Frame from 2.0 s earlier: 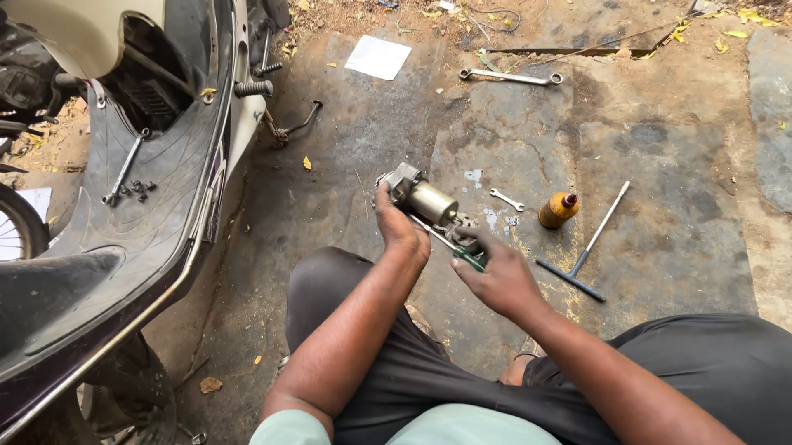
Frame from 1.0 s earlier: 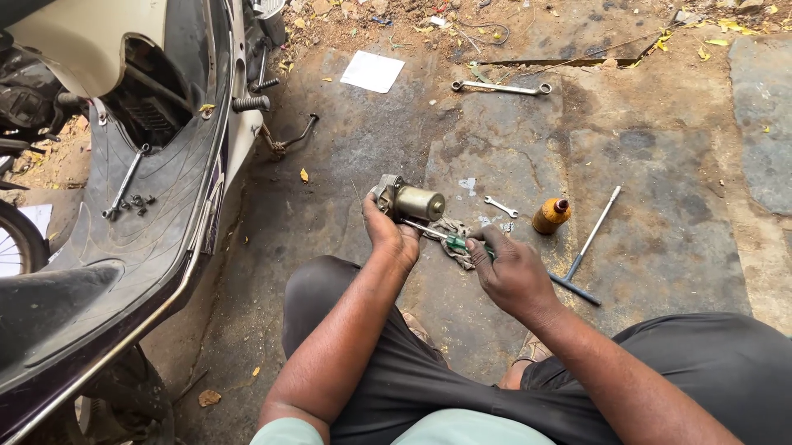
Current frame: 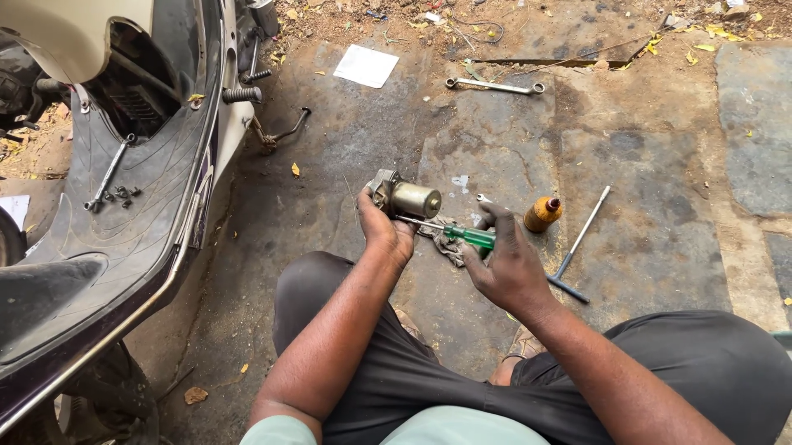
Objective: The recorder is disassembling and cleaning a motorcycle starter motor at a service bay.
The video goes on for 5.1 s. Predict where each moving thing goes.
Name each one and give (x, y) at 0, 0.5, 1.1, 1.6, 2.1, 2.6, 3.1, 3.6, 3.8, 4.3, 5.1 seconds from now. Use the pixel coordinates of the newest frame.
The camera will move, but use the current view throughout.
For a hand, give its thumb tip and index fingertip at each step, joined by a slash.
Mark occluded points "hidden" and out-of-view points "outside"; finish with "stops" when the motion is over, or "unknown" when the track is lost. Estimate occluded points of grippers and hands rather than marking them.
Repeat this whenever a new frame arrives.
green-handled screwdriver: (453, 230) (452, 230) (450, 234) (451, 232) (452, 230) (454, 229) (468, 214) (471, 209) stops
starter motor end housing: (384, 189) (383, 189) (385, 189) (384, 189) (386, 189) (386, 188) (393, 188) (403, 190) stops
cylindrical metal motor casing: (416, 200) (417, 199) (416, 200) (416, 200) (418, 199) (418, 199) (424, 204) (433, 209) stops
left hand: (366, 189)/(389, 180) (364, 189)/(390, 180) (366, 190)/(386, 183) (366, 189)/(387, 181) (366, 188)/(388, 182) (365, 188)/(390, 182) (374, 185)/(399, 186) (386, 186)/(410, 188) stops
right hand: (464, 247)/(483, 206) (463, 249)/(480, 209) (461, 244)/(482, 213) (456, 249)/(485, 202) (469, 246)/(494, 203) (476, 242)/(496, 195) (494, 222)/(494, 217) (498, 216)/(498, 214) (496, 216)/(497, 213) (490, 227)/(517, 186) (486, 224)/(520, 178)

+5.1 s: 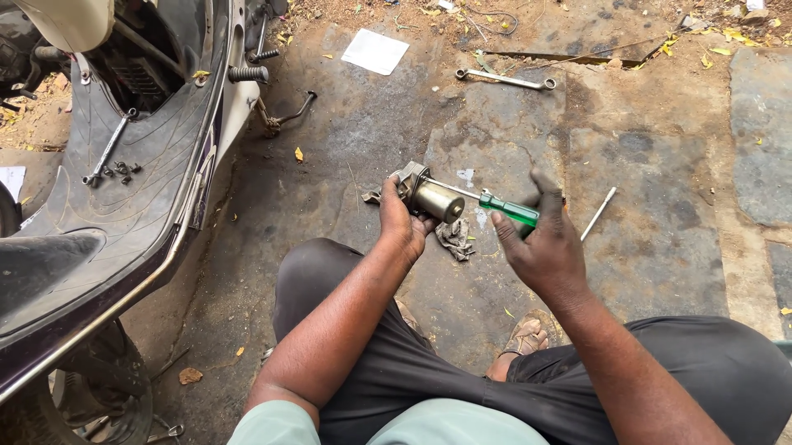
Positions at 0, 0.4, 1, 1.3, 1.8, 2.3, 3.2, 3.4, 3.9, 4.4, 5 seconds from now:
green-handled screwdriver: (488, 200) (486, 206) (503, 229) (498, 235) (495, 243) (488, 301) (474, 284) (478, 285) (468, 296) (477, 306) (477, 312)
starter motor end housing: (410, 182) (411, 184) (463, 204) (459, 204) (438, 184) (451, 199) (457, 203) (457, 202) (452, 207) (454, 198) (446, 198)
cylindrical metal motor casing: (439, 201) (439, 204) (478, 237) (470, 231) (471, 193) (486, 206) (493, 218) (492, 216) (482, 216) (486, 213) (478, 212)
left hand: (394, 176)/(417, 178) (394, 178)/(417, 182) (461, 198)/(463, 200) (446, 197)/(455, 205) (421, 181)/(464, 189) (434, 194)/(469, 197) (444, 203)/(470, 207) (444, 202)/(468, 208) (438, 204)/(464, 203) (443, 198)/(469, 195) (436, 194)/(464, 193)
right hand: (497, 217)/(534, 173) (502, 218)/(518, 187) (480, 222)/(497, 216) (481, 229)/(498, 229) (465, 248)/(474, 246) (465, 228)/(472, 226) (465, 233)/(465, 238) (467, 227)/(466, 244) (459, 235)/(457, 231) (462, 228)/(462, 222) (467, 231)/(460, 228)

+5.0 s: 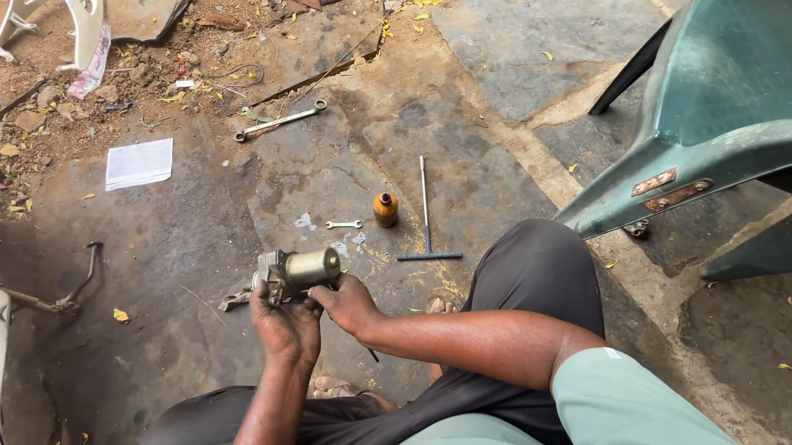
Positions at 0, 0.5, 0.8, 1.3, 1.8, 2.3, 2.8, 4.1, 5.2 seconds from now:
green-handled screwdriver: (370, 351) (396, 305) (422, 300) (423, 300) (421, 301) (420, 301) (414, 298) (356, 365) (330, 378)
starter motor end housing: (271, 277) (230, 276) (211, 280) (225, 283) (228, 283) (230, 281) (230, 280) (268, 275) (256, 277)
cylindrical metal motor casing: (312, 267) (270, 264) (255, 272) (257, 309) (258, 309) (259, 308) (257, 307) (290, 305) (285, 316)
left hand: (258, 282)/(286, 260) (212, 293)/(244, 267) (182, 304)/(224, 273) (173, 303)/(225, 279) (174, 302)/(236, 280) (178, 300)/(236, 283) (177, 299)/(233, 275) (238, 273)/(260, 271) (216, 274)/(252, 272)
right hand: (313, 290)/(309, 288) (338, 326)/(345, 316) (373, 330)/(373, 320) (373, 328)/(374, 319) (371, 330)/(374, 320) (372, 331)/(374, 320) (367, 328)/(370, 312) (284, 325)/(300, 295) (283, 326)/(295, 315)

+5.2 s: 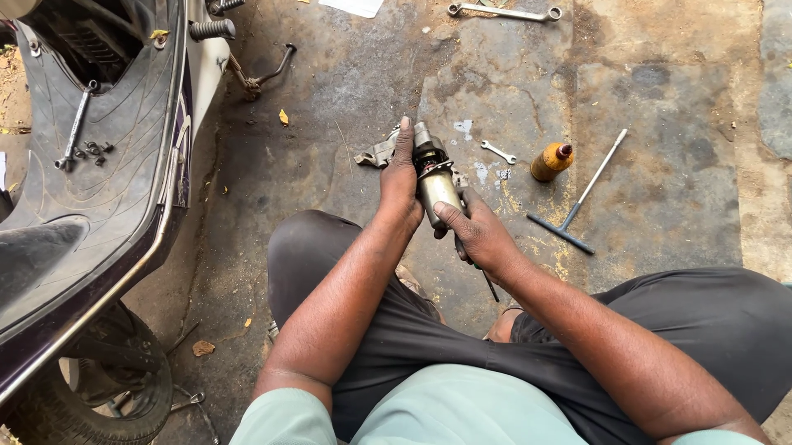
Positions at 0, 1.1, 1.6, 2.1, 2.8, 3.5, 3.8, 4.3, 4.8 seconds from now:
green-handled screwdriver: (483, 274) (597, 259) hidden hidden (549, 232) stops
starter motor end housing: (426, 148) (417, 140) (420, 141) (429, 134) (471, 147) (498, 140) (498, 140) (498, 140) (503, 134)
cylindrical metal motor casing: (441, 198) (510, 240) (503, 241) (502, 219) stops
motor armature: (429, 166) (398, 155) (403, 150) (403, 149) (444, 124) (485, 106) (508, 115) (513, 182) (523, 180)
left hand: (405, 124)/(427, 142) (381, 101)/(414, 125) (379, 104)/(410, 120) (392, 103)/(420, 125) (439, 122)/(455, 155) (429, 118)/(438, 128) (419, 103)/(421, 108) (414, 97)/(418, 103) (412, 97)/(416, 102)
right hand: (439, 205)/(443, 203) (507, 241)/(527, 245) (500, 226)/(526, 225) (490, 150)/(502, 147) (458, 156)/(453, 115) (511, 110)/(512, 95) (535, 110)/(531, 115) (519, 178)/(526, 182) (511, 154)/(534, 135)

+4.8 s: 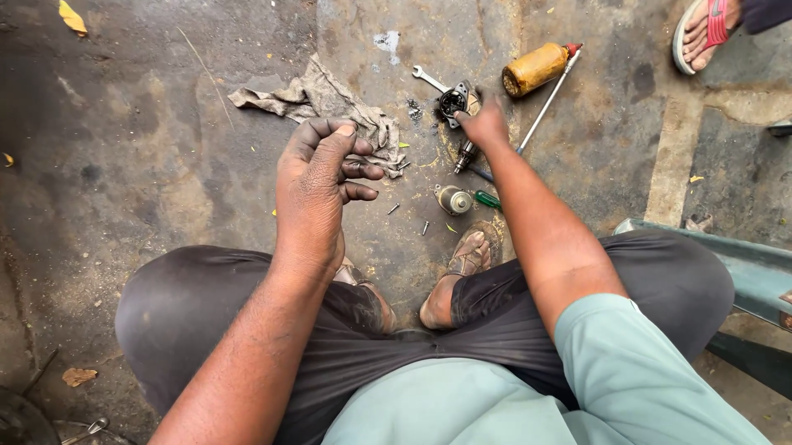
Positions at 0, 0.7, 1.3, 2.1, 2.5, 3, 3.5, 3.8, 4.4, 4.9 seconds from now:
starter motor end housing: (454, 104) (451, 160) stops
dirty grey rag: (319, 99) (309, 98) (420, 166) (407, 267) (441, 302) (545, 206) (519, 176) (473, 231) (500, 248) (461, 235)
left hand: (345, 133)/(350, 129) (264, 78)/(369, 78) (261, 78)/(421, 43) (323, 161)/(426, 149) (394, 209)/(457, 170) (342, 221)/(474, 169) (344, 249)/(472, 198) (374, 256)/(452, 173) (494, 312)/(461, 186) (508, 309)/(459, 207)
right hand: (457, 114)/(484, 87) (384, 168)/(376, 133) (341, 274)/(335, 210) (396, 289)/(405, 253) (404, 301)/(394, 285) (562, 156)/(550, 145) (540, 146)/(520, 132) (446, 224)/(473, 168) (533, 178)/(482, 178) (462, 179)/(442, 171)

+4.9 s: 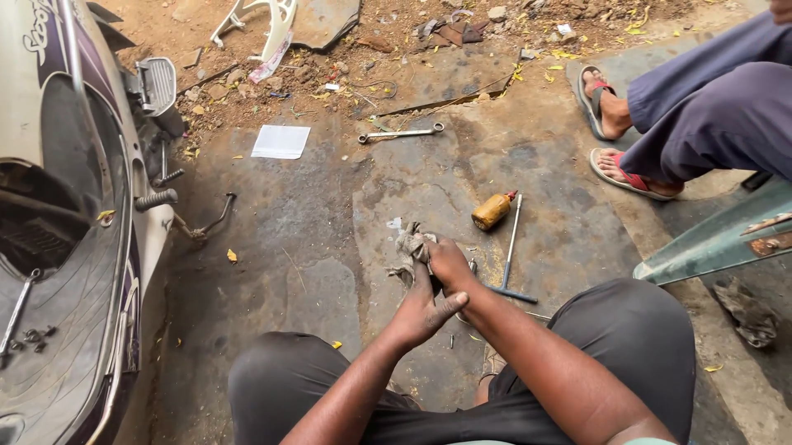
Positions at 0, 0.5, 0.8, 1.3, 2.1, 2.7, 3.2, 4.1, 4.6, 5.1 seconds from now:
dirty grey rag: (415, 251) (394, 247) (404, 263) (380, 275) (365, 280) (453, 298) (344, 259) (360, 260) (367, 272) (321, 225)
left hand: (463, 295)/(423, 250) (404, 272)/(416, 270) (428, 286)/(431, 293) (354, 255)/(381, 245) (363, 263)/(366, 255) (463, 288)/(445, 248) (366, 251)/(358, 242) (351, 245)/(364, 237) (343, 242)/(361, 238) (286, 209)/(318, 205)
right hand: (420, 233)/(412, 237) (394, 256)/(405, 229) (408, 237)/(406, 234) (383, 270)/(368, 261) (373, 295)/(368, 256) (425, 251)/(405, 242) (363, 292)/(358, 272) (357, 296)/(364, 250) unknown

